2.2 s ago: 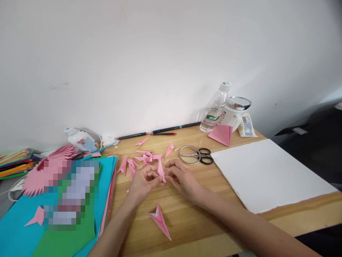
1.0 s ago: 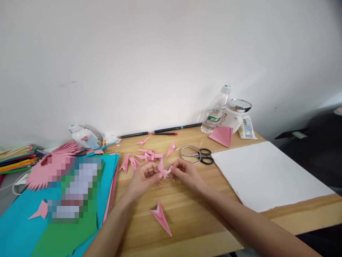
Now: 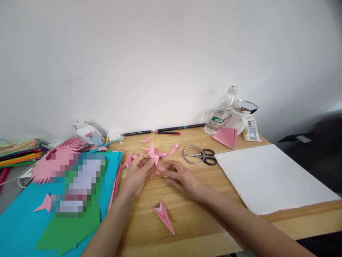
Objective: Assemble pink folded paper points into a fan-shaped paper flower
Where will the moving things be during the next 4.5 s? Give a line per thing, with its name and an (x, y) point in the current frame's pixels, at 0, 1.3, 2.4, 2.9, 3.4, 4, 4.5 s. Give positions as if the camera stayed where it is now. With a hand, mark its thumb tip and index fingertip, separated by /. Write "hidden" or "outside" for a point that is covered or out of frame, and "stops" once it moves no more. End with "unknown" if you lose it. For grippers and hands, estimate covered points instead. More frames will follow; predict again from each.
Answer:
pink folded paper point: (153, 153) (163, 162) stops
pink folded paper point: (161, 169) (173, 158) (174, 161) (176, 160) (173, 159) (172, 160) (170, 163)
left hand: (159, 160)/(156, 161) (168, 168)/(167, 168) (170, 169)/(169, 168) (171, 170)/(169, 169) (171, 169)/(169, 167) (171, 169)/(169, 170) (171, 169)/(169, 167)
right hand: (169, 181)/(160, 173) (178, 160)/(174, 158) (177, 163)/(175, 161) (178, 160)/(175, 160) (178, 170)/(174, 161) (176, 166)/(172, 162) (175, 169)/(169, 161)

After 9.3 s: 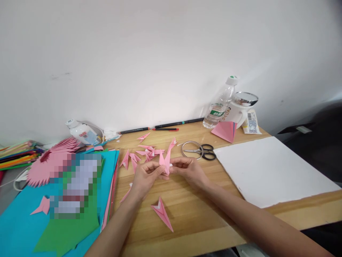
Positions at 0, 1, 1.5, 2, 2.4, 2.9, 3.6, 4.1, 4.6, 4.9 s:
pink folded paper point: (163, 163) (165, 174) (167, 173) (167, 177) (167, 178) (166, 179) (168, 176) (170, 178) stops
pink folded paper point: (168, 160) (172, 171) (171, 168) (172, 174) (173, 176) (172, 177) (173, 174) (175, 175) (174, 174) (172, 174)
left hand: (168, 167)/(168, 171) (161, 169)/(167, 169) (166, 166)/(169, 165) (167, 169)/(168, 165) (167, 169)/(167, 166) (167, 168)/(167, 165) (167, 169)/(166, 164) (170, 169)/(168, 166) (169, 169)/(168, 167) (168, 169)/(167, 169)
right hand: (170, 171)/(167, 164) (171, 164)/(167, 164) (170, 169)/(169, 162) (170, 172)/(169, 167) (169, 173)/(170, 168) (171, 173)/(172, 171) (170, 170)/(170, 163) (170, 171)/(170, 167) stops

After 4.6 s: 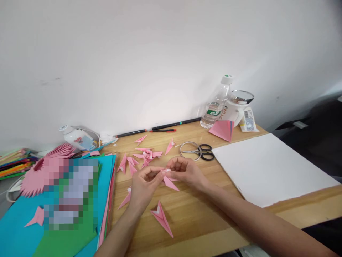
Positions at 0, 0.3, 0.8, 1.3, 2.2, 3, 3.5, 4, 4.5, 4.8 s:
pink folded paper point: (169, 182) (169, 183) (166, 181) (167, 176) (165, 170) (165, 170) (164, 172) (163, 172) (166, 175) (167, 177)
pink folded paper point: (172, 178) (170, 177) (168, 176) (165, 168) (167, 167) (167, 167) (166, 169) (166, 169) (168, 172) (169, 173)
right hand: (166, 175)/(168, 169) (166, 178)/(167, 170) (165, 179)/(167, 172) (167, 172)/(169, 171) (169, 169)/(169, 170) (169, 168)/(169, 171) (168, 170)/(170, 169) (168, 169)/(170, 170) (170, 169)/(169, 171) (171, 169)/(168, 171)

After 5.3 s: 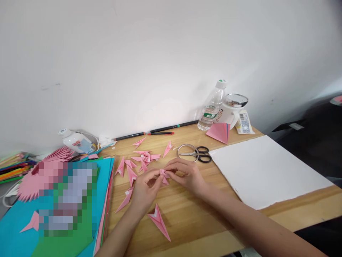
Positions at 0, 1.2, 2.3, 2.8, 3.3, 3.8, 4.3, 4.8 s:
pink folded paper point: (164, 178) (164, 178) (163, 176) (164, 174) (163, 173) (161, 174) (163, 171) (164, 172)
right hand: (167, 172)/(165, 173) (168, 172)/(166, 173) (168, 172)/(167, 174) (169, 173)/(169, 176) (169, 173)/(170, 178) (169, 171)/(170, 174) (169, 171)/(167, 173) (169, 173)/(169, 175)

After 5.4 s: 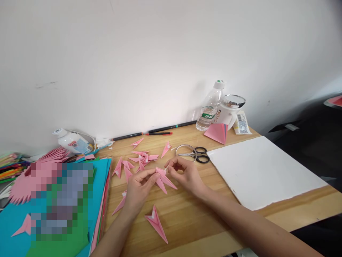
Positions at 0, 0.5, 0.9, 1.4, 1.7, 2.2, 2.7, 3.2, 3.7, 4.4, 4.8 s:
pink folded paper point: (160, 183) (150, 175) (150, 177) (153, 172) (160, 179) (162, 185) (163, 186) (164, 186) (165, 186) (152, 167) (158, 165)
pink folded paper point: (167, 180) (153, 169) (156, 173) (157, 166) (163, 174) (167, 182) (168, 182) (168, 182) (168, 181) (157, 165) (163, 163)
white tape backing strip: (166, 169) (174, 172) (179, 214) (177, 218) stops
left hand: (160, 175)/(163, 172) (149, 167)/(148, 170) (152, 167)/(150, 164) (153, 168)/(150, 167) (160, 174)/(159, 170) (164, 178)/(160, 179) (163, 178)/(161, 184) (163, 178)/(162, 185) (165, 177)/(162, 181) (152, 179)/(158, 179) (152, 171)/(155, 170)
right hand: (168, 168)/(169, 171) (174, 172)/(176, 172) (175, 214)/(169, 210) (162, 173)/(164, 165) (161, 174)/(159, 171) (160, 174)/(163, 176) (161, 174)/(164, 178) (161, 173)/(164, 179) (161, 173)/(165, 175) (166, 168)/(167, 165) (163, 173)/(164, 176)

